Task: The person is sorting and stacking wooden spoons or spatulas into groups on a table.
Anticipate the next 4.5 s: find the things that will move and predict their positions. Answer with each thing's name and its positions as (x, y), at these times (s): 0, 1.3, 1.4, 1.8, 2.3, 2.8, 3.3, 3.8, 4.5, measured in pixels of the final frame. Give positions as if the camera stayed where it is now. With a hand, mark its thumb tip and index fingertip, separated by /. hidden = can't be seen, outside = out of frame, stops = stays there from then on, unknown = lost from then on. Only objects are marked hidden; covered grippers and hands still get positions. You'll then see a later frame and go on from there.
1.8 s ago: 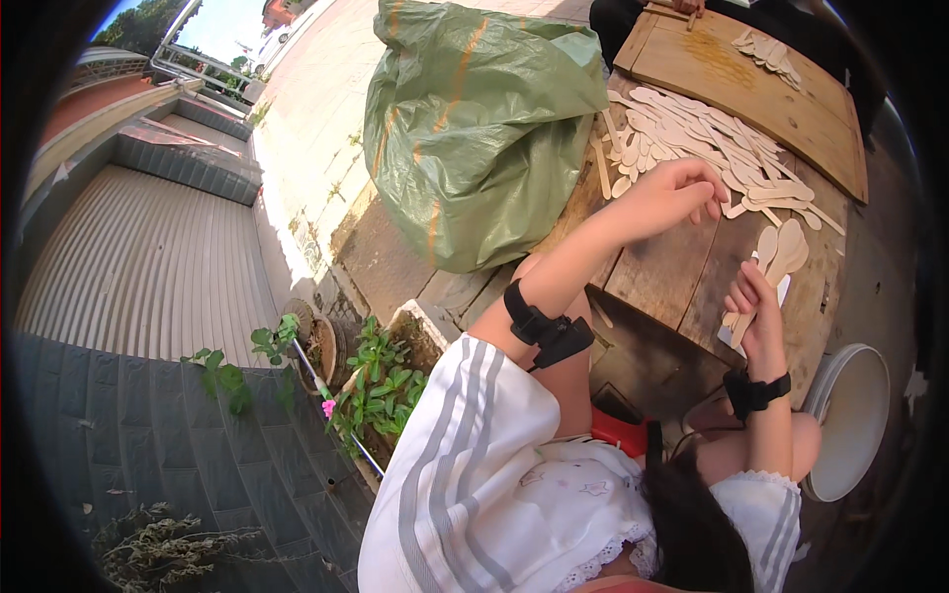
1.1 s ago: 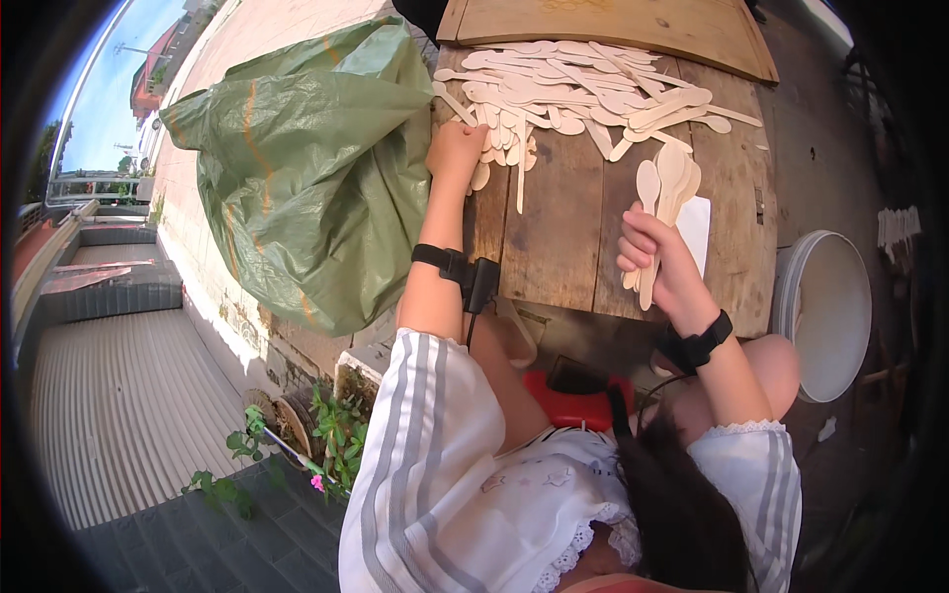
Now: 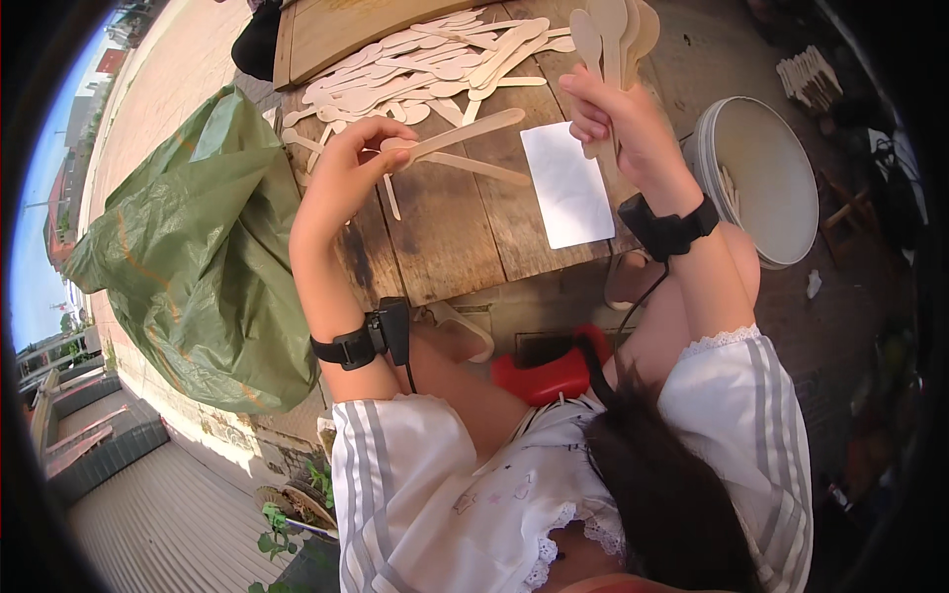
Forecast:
bundle of wooden spoons: (611, 67) (527, 141) (523, 144) (522, 136) (526, 120) (559, 99) (575, 94) (562, 87) (528, 129)
wooden spoon: (457, 135) (469, 152) (485, 154) (481, 140) hidden hidden hidden hidden hidden
wooden spoon: hidden hidden hidden hidden (309, 129) (519, 84) (558, 99) hidden hidden
wooden spoon: hidden hidden hidden hidden hidden hidden hidden (420, 93) (495, 167)
left hand: (400, 147)/(400, 142) (446, 132)/(419, 124) (475, 121)/(457, 110) (327, 124)/(314, 133) (323, 155)/(314, 168) (529, 168)/(519, 183) (406, 114)/(406, 106) (383, 109)/(380, 106) (477, 135)/(482, 111)
right hand: (567, 80)/(595, 97) (485, 176)/(486, 163) (476, 189)/(485, 181) (480, 167)/(507, 188) (492, 143)/(498, 151) (518, 105)/(500, 102) (543, 85)/(554, 119) (525, 90)/(550, 116) (493, 171)/(472, 148)

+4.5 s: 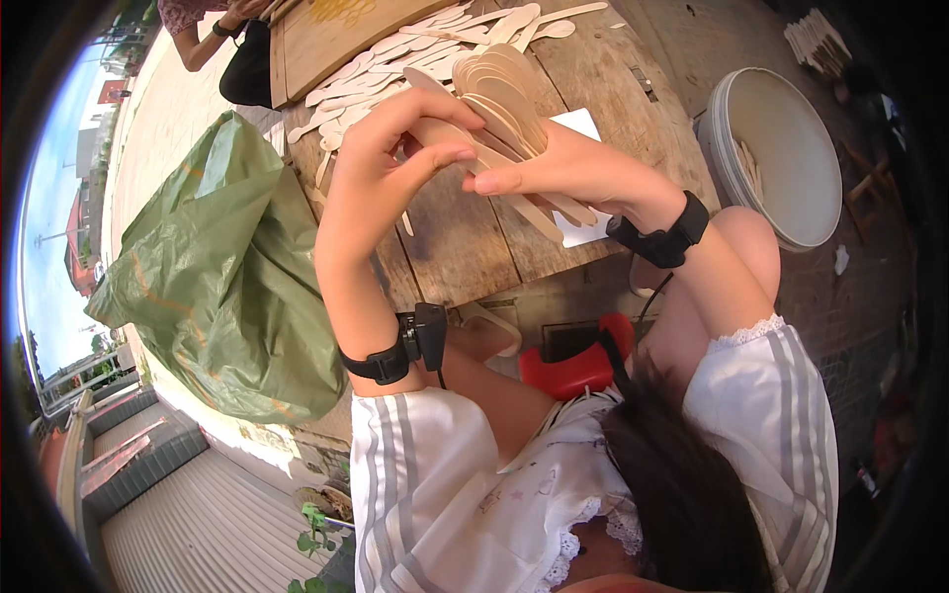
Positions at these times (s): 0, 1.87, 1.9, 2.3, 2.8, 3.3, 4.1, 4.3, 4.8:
bundle of wooden spoons: (516, 133) (613, 73) (614, 72) (611, 74) (557, 43) (545, 45) (520, 130) (571, 88) (644, 48)
wooden spoon: hidden (541, 76) (541, 76) (537, 87) (519, 137) (514, 123) (602, 143) (668, 78) hidden
left hand: (463, 147)/(465, 122) (429, 112)/(405, 97) (454, 113)/(431, 96) (502, 127)/(490, 108) (493, 146)/(484, 145) (470, 139)/(463, 143) (460, 52)/(446, 37) (459, 78)/(451, 68) (462, 83)/(453, 85)
right hand: (481, 186)/(464, 157) (582, 38)/(608, 68) (584, 37)/(609, 67) (584, 39)/(605, 66) (531, 74)/(534, 67) (534, 79)/(540, 73) (487, 137)/(491, 153) (549, 61)/(559, 89) (615, 18)/(623, 44)

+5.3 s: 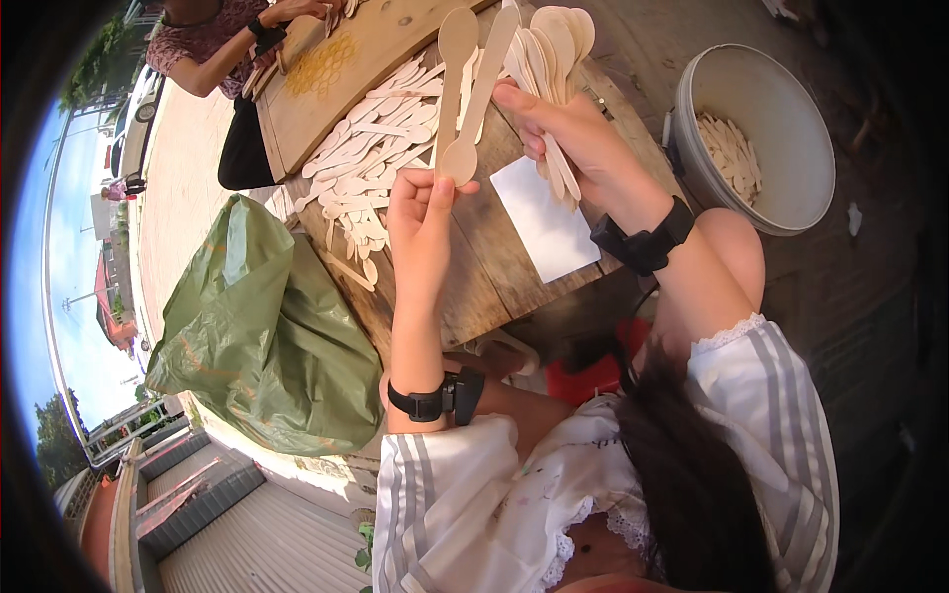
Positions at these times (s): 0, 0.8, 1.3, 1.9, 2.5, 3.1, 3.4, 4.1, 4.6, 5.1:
bundle of wooden spoons: (552, 92) (501, 209) (547, 141) (543, 132) (580, 110) (580, 113) (549, 113) (594, 76) (644, 63) (635, 53)
wooden spoon: (452, 86) (486, 233) (531, 152) hidden hidden hidden hidden hidden hidden hidden
wooden spoon: (482, 92) (504, 156) (459, 119) (527, 134) (569, 114) hidden hidden hidden hidden hidden
wooden spoon: hidden hidden hidden (473, 108) (473, 108) (470, 100) (505, 136) hidden hidden hidden
wooden spoon: hidden hidden hidden hidden (496, 101) (496, 101) (496, 101) (496, 101) (511, 92) (475, 100)
left hand: (446, 178)/(448, 181) (411, 197)/(410, 190) (429, 188)/(435, 200) (554, 226)/(547, 212) (489, 161)/(477, 129) (461, 148)/(460, 142) (534, 184)/(528, 178) (465, 131)/(454, 117) (478, 129)/(466, 120) (460, 140)/(457, 139)
right hand: (497, 96)/(498, 112) (480, 242)/(488, 248) (500, 164)/(498, 153) (503, 134)/(500, 136) (547, 88)/(551, 90) (544, 97)/(551, 103) (495, 135)/(497, 105) (575, 34)/(550, 50) (640, 18)/(633, 29) (616, 16)/(626, 40)

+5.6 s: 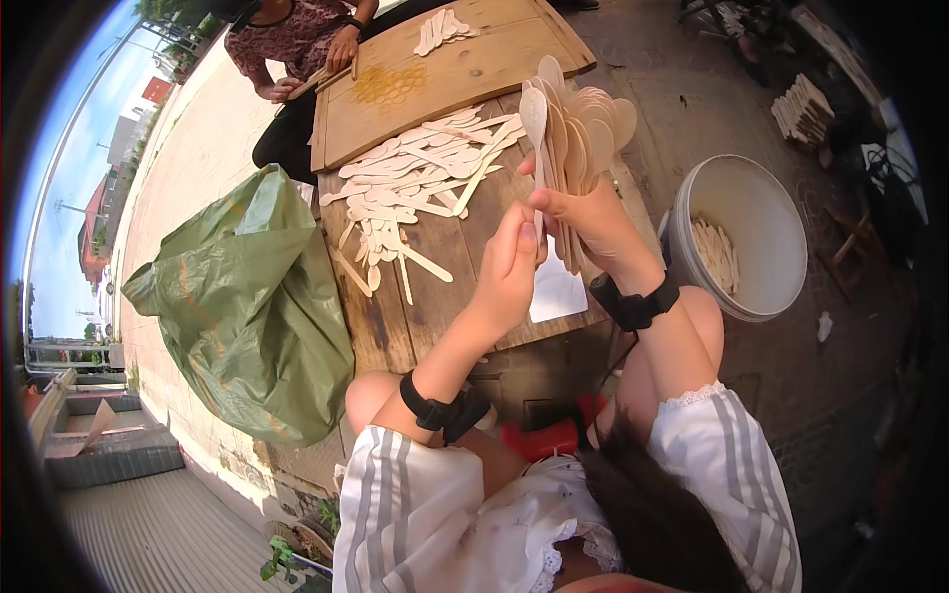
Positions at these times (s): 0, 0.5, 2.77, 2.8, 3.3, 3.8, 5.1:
bundle of wooden spoons: (575, 160) (610, 148) (608, 155) (604, 154) (584, 158) (522, 194) (550, 173)
wooden spoon: (537, 160) (574, 141) hidden hidden hidden hidden hidden
wooden spoon: (482, 172) (489, 158) (574, 132) (570, 130) hidden hidden hidden
wooden spoon: hidden hidden hidden hidden (496, 178) (459, 175) (525, 165)
left hand: (534, 220)/(548, 233) (478, 198)/(467, 184) (570, 207)/(559, 215) (567, 207)/(556, 215) (508, 207)/(518, 217) (459, 190)/(474, 191) (532, 235)/(526, 226)
right hand: (541, 185)/(535, 167) (590, 138)/(579, 137) (586, 152)/(579, 146) (580, 154)/(574, 146) (553, 163)/(553, 154) (505, 225)/(502, 220) (520, 187)/(519, 195)

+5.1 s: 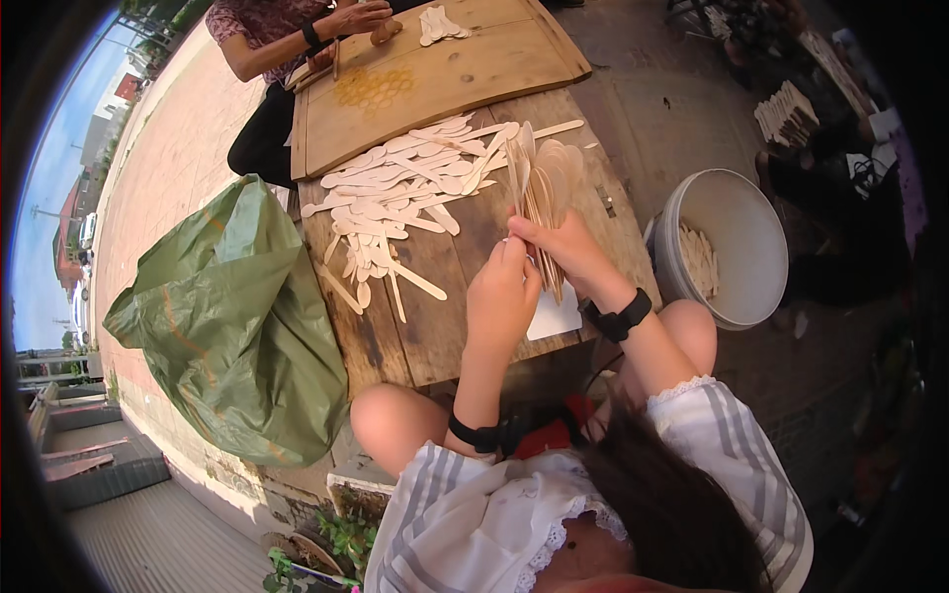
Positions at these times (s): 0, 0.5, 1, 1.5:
bundle of wooden spoons: (546, 200) (553, 199) (593, 179) (611, 172)
wooden spoon: (519, 190) (525, 192) (580, 163) hidden
left hand: (526, 261)/(520, 252) (528, 260)/(521, 259) (437, 186)/(433, 169) (441, 190)/(436, 181)
right hand: (516, 216)/(513, 221) (521, 209)/(516, 217) (577, 163)/(565, 165) (592, 159)/(578, 162)

